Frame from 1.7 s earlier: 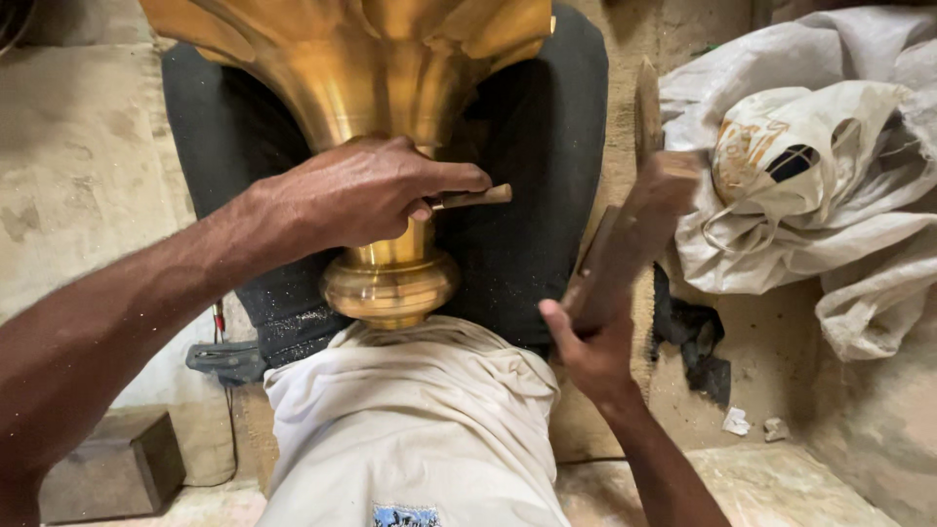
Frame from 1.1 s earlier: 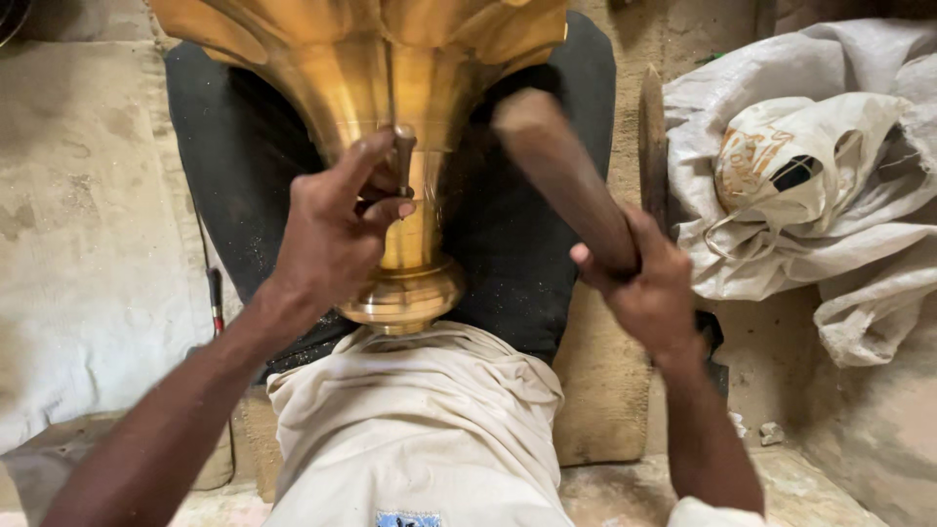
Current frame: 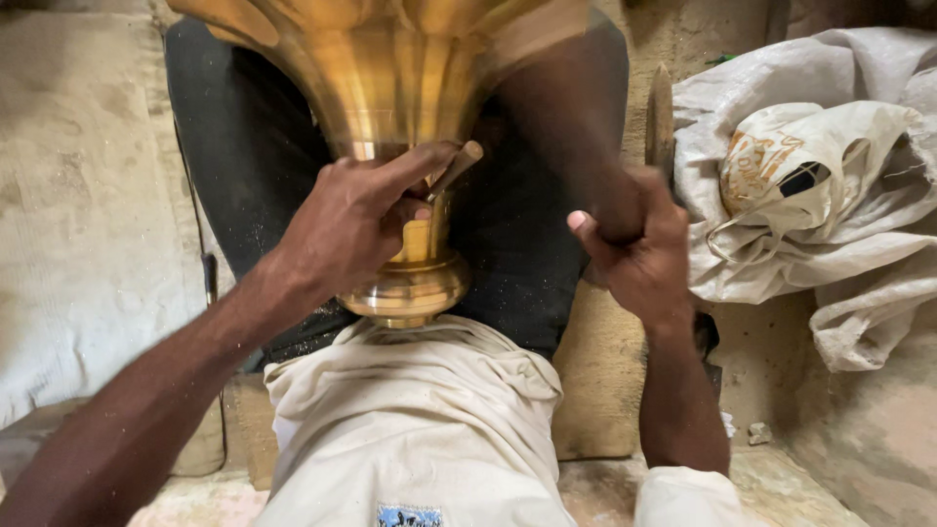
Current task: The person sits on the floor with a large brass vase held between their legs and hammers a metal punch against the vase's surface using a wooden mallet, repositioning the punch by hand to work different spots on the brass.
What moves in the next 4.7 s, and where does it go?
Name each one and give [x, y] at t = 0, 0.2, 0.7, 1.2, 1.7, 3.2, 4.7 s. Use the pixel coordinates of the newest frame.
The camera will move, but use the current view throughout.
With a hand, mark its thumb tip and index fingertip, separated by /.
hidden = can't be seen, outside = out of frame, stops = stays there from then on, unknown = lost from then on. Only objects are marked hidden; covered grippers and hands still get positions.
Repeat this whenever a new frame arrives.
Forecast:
wooden mallet stick: [574, 139] [551, 159] [627, 166] [665, 143] [658, 163] [563, 112] [561, 183]
metal punch with red tip: [451, 171] [452, 177] [455, 193] [455, 203] [450, 212] [466, 123] [478, 166]
left hand: [416, 206]/[450, 159] [413, 204]/[457, 155] [402, 218]/[457, 173] [416, 229]/[458, 180] [411, 238]/[459, 192] [450, 157]/[471, 86] [446, 186]/[493, 137]
right hand: [583, 223]/[591, 191] [572, 232]/[592, 197] [566, 251]/[597, 209] [566, 257]/[601, 212] [580, 264]/[616, 220] [591, 197]/[622, 148] [561, 268]/[599, 227]

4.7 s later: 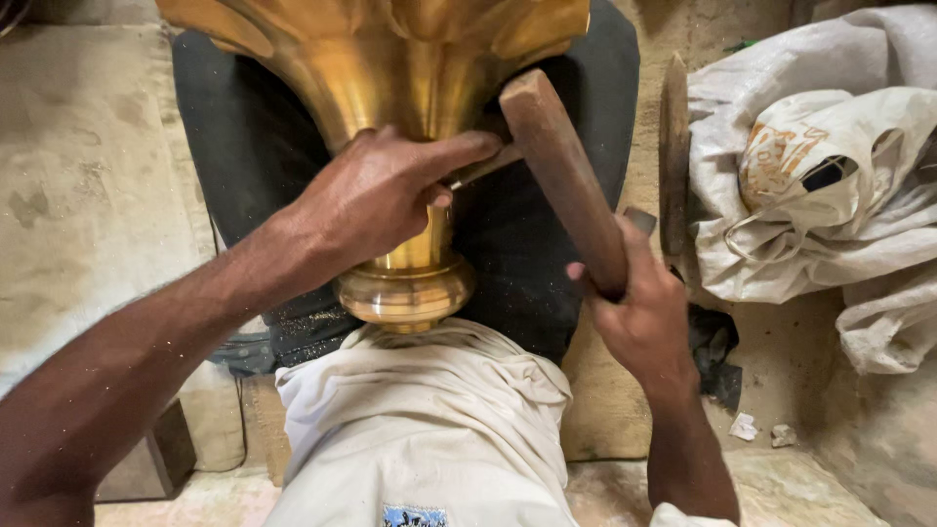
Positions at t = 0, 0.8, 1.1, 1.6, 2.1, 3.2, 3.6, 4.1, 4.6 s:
wooden mallet stick: [568, 183] [647, 238] [578, 238] [601, 237] [648, 89] [687, 92] [611, 145] [609, 141] [584, 199]
metal punch with red tip: [480, 170] [486, 188] [482, 198] [480, 189] [421, 167] [461, 180] [459, 190] [466, 191] [464, 204]
left hand: [448, 191]/[495, 140] [449, 204]/[506, 165] [447, 207]/[511, 176] [422, 202]/[501, 178] [418, 201]/[416, 142] [400, 215]/[457, 161] [409, 219]/[456, 172] [414, 213]/[463, 165] [425, 220]/[466, 182]
right hand: [568, 271]/[607, 228] [570, 295]/[611, 265] [568, 290]/[603, 269] [575, 274]/[620, 244] [612, 204]/[642, 147] [592, 218]/[617, 194] [588, 227]/[612, 200] [603, 216]/[623, 190] [579, 239]/[603, 214]

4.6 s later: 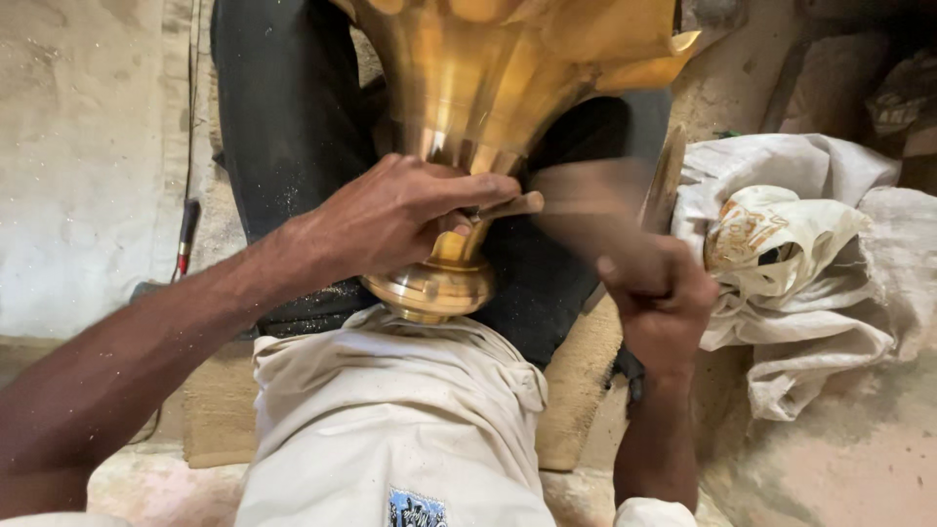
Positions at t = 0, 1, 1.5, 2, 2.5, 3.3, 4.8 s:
wooden mallet stick: [612, 231] [645, 227] [637, 229] [638, 231] [742, 57] [643, 7] [591, 80]
metal punch with red tip: [504, 209] [296, 96] [194, 114] [195, 109] [349, 159] [344, 151] [428, 157]
large fluted brass vase: [468, 113] [468, 113] [468, 113] [468, 113] [471, 102] [453, 97] [473, 109]
left hand: [457, 216]/[512, 189] [315, 111]/[270, 27] [243, 119]/[184, 64] [235, 118]/[186, 63] [387, 189]/[349, 130] [385, 167]/[346, 124] [445, 186]/[412, 112]
right hand: [598, 266]/[628, 249] [581, 281]/[609, 264] [585, 266]/[603, 261] [583, 265]/[603, 256] [636, 152]/[707, 47] [580, 140]/[644, 27] [645, 109]/[623, 46]

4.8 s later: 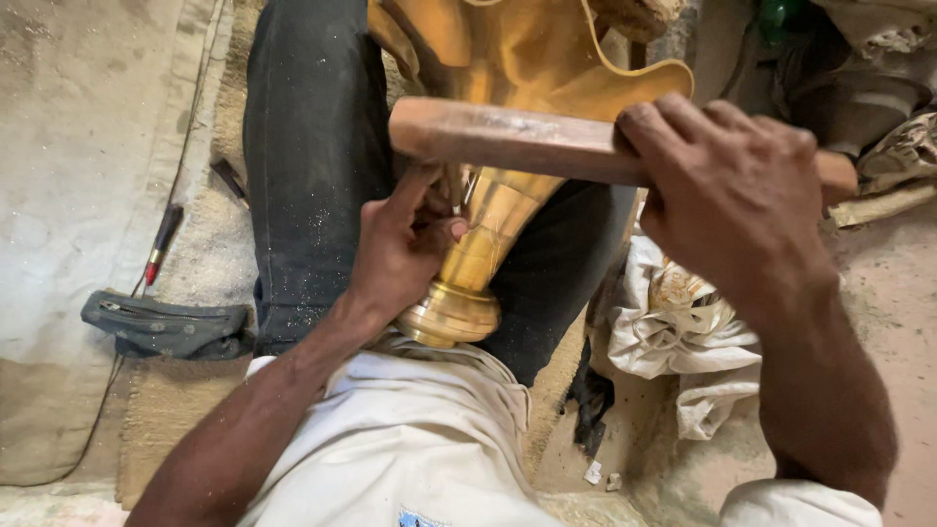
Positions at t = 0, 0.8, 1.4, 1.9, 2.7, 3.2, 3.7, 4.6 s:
wooden mallet stick: [608, 149] [553, 135] [573, 181] [563, 196] [540, 231] [600, 207] [558, 207] [554, 247]
metal punch with red tip: [455, 193] [439, 196] [443, 219] [441, 230] [492, 222] [527, 217] [509, 218] [507, 231]
left hand: [465, 220]/[449, 153] [458, 228]/[438, 180] [458, 242]/[442, 193] [454, 245]/[444, 204] [428, 225]/[413, 169] [500, 244]/[548, 194] [480, 223]/[531, 197] [471, 232]/[510, 223]
right hand: [647, 178]/[639, 129] [626, 192]/[623, 138] [623, 207]/[612, 163] [614, 226]/[606, 184] [617, 243]/[632, 212] [600, 268]/[616, 256] [596, 274]/[609, 249] [566, 314]/[584, 288]

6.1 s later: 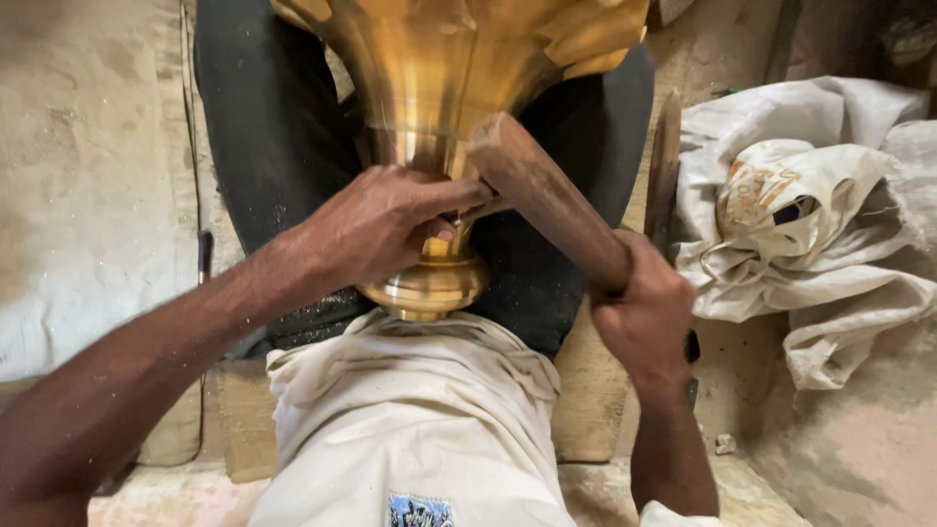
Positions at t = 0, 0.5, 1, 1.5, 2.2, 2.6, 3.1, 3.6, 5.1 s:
wooden mallet stick: [556, 208] [551, 214] [582, 178] [537, 122] [552, 157] [581, 166] [589, 174] [600, 183] outside
metal punch with red tip: [482, 211] [474, 217] [449, 147] [462, 159] [478, 180] [490, 179] [492, 186] [489, 197] [418, 143]
left hand: [435, 223]/[479, 202] [426, 229]/[487, 197] [454, 182]/[453, 124] [452, 189]/[460, 132] [432, 203]/[482, 159] [434, 207]/[477, 175] [430, 202]/[485, 174] [423, 209]/[485, 187] [428, 180]/[417, 96]
right hand: [593, 271]/[608, 238] [591, 275]/[608, 241] [598, 250]/[616, 222] [618, 171]/[627, 135] [603, 226]/[607, 198] [592, 248]/[605, 226] [594, 256]/[608, 237] [579, 265]/[606, 252] [627, 121]/[660, 70]

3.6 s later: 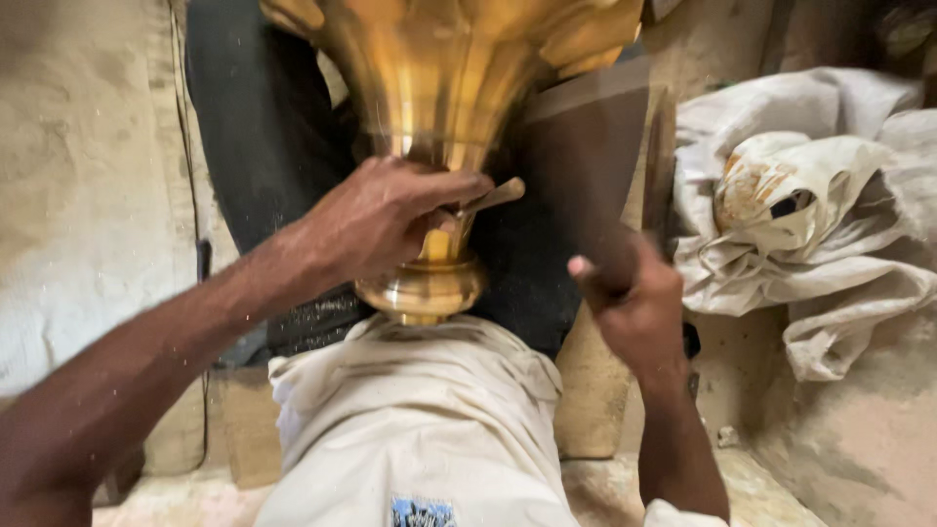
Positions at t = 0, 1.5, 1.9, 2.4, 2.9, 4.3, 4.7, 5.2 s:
wooden mallet stick: [597, 183] outside [550, 70] [531, 89] [526, 92] [571, 153] [579, 86] [423, 50]
metal punch with red tip: [488, 199] [416, 149] [415, 162] [411, 178] [407, 174] [418, 200] [374, 146] [379, 162]
left hand: [421, 213]/[483, 190] [426, 185]/[413, 102] [438, 181]/[404, 125] [434, 194]/[402, 153] [433, 202]/[399, 159] [435, 217]/[404, 174] [416, 180]/[374, 120] [420, 179]/[364, 137]
right hand: [578, 265]/[605, 252] [623, 122]/[656, 71] [649, 68]/[623, 8] [635, 78]/[614, 25] [634, 97]/[616, 37] [666, 177]/[650, 118] [631, 167]/[672, 88] [550, 79]/[548, 33]

